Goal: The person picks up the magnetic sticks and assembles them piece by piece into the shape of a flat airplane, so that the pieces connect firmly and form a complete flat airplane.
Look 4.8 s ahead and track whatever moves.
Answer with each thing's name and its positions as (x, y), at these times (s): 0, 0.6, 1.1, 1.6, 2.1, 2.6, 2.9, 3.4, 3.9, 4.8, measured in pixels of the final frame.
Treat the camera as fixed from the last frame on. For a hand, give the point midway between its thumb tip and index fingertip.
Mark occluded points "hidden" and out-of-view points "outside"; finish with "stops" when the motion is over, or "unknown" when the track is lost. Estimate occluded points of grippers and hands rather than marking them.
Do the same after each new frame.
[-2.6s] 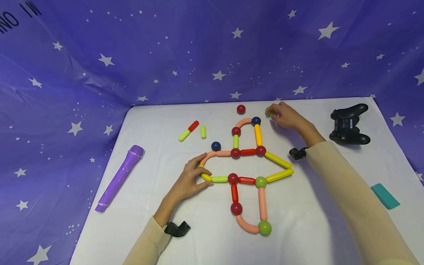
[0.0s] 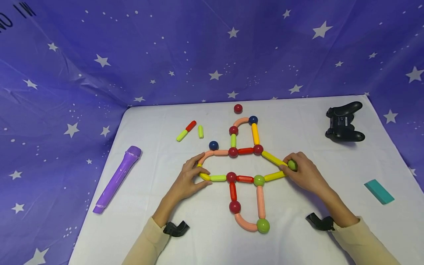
right hand: (283, 166) (283, 161) (284, 171) (283, 175) (285, 175) (287, 174) (287, 175) (286, 174) (287, 175) (288, 171)

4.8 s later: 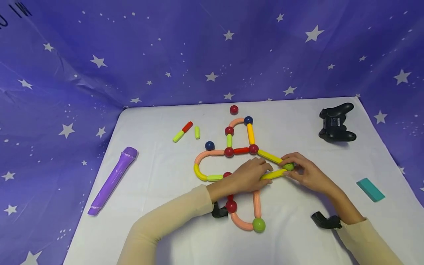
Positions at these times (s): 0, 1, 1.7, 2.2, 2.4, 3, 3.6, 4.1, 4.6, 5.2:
short lime magnetic stick: (178, 136) (178, 136) (178, 136) (178, 136) (178, 136) (178, 136) (180, 136) (178, 136) (251, 142) (294, 154)
short red magnetic stick: (187, 127) (187, 127) (187, 127) (187, 127) (187, 127) (187, 127) (188, 129) (190, 145) stops
left hand: (271, 179) (270, 175) (258, 172) (212, 179) (210, 179) (202, 165) (181, 133) (182, 133) (255, 138) (298, 151)
right hand: (283, 170) (288, 166) (286, 167) (286, 167) (286, 166) (286, 166) (292, 166) (293, 166) (300, 164) (298, 165)

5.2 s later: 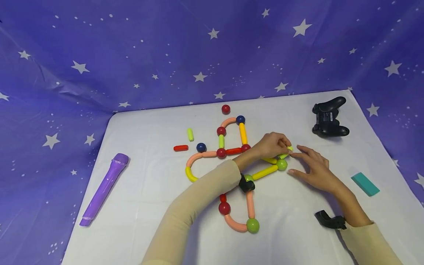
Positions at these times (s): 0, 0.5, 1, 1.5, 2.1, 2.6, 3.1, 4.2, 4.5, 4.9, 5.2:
short red magnetic stick: (181, 148) (181, 148) (181, 148) (181, 148) (181, 148) (181, 148) (213, 149) (295, 177) stops
left hand: (290, 150) (293, 149) (294, 150) (294, 153) (244, 155) (180, 147) (212, 152) (292, 172) (283, 167) (214, 148) (202, 145)
right hand: (291, 164) (286, 170) (285, 171) (285, 171) (285, 171) (286, 170) (297, 159) (295, 151) stops

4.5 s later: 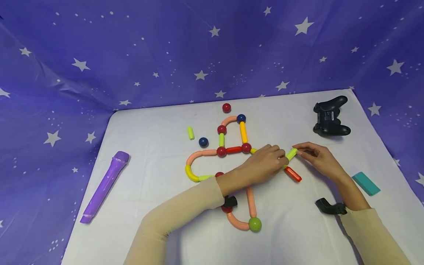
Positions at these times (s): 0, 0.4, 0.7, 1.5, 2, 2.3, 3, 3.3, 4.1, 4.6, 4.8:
dark blue magnetic ball: (203, 142) (203, 142) (203, 142) (251, 133) (303, 142) (301, 145) (302, 149) stops
left hand: (283, 166) (215, 146) (202, 144) (253, 134) (303, 142) (303, 145) (295, 148) (254, 146) (202, 176) stops
right hand: (295, 150) (295, 150) (295, 150) (296, 173) (297, 180) (297, 180) (296, 180) (296, 180) (296, 179) (268, 137) (244, 121)

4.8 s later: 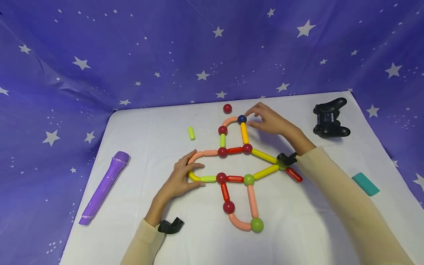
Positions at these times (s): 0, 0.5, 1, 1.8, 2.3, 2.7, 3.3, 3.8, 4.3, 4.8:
red magnetic ball: (227, 108) (249, 112) (274, 117) (309, 171) (310, 173) (311, 176) stops
short lime magnetic stick: (191, 133) (191, 133) (191, 133) (191, 133) (191, 133) (191, 133) (191, 133) (194, 128) (286, 152) (310, 164)
right hand: (246, 121) (225, 116) (266, 122) (300, 176) (302, 176) (302, 175) (302, 176) (310, 179) (314, 181) (315, 182)

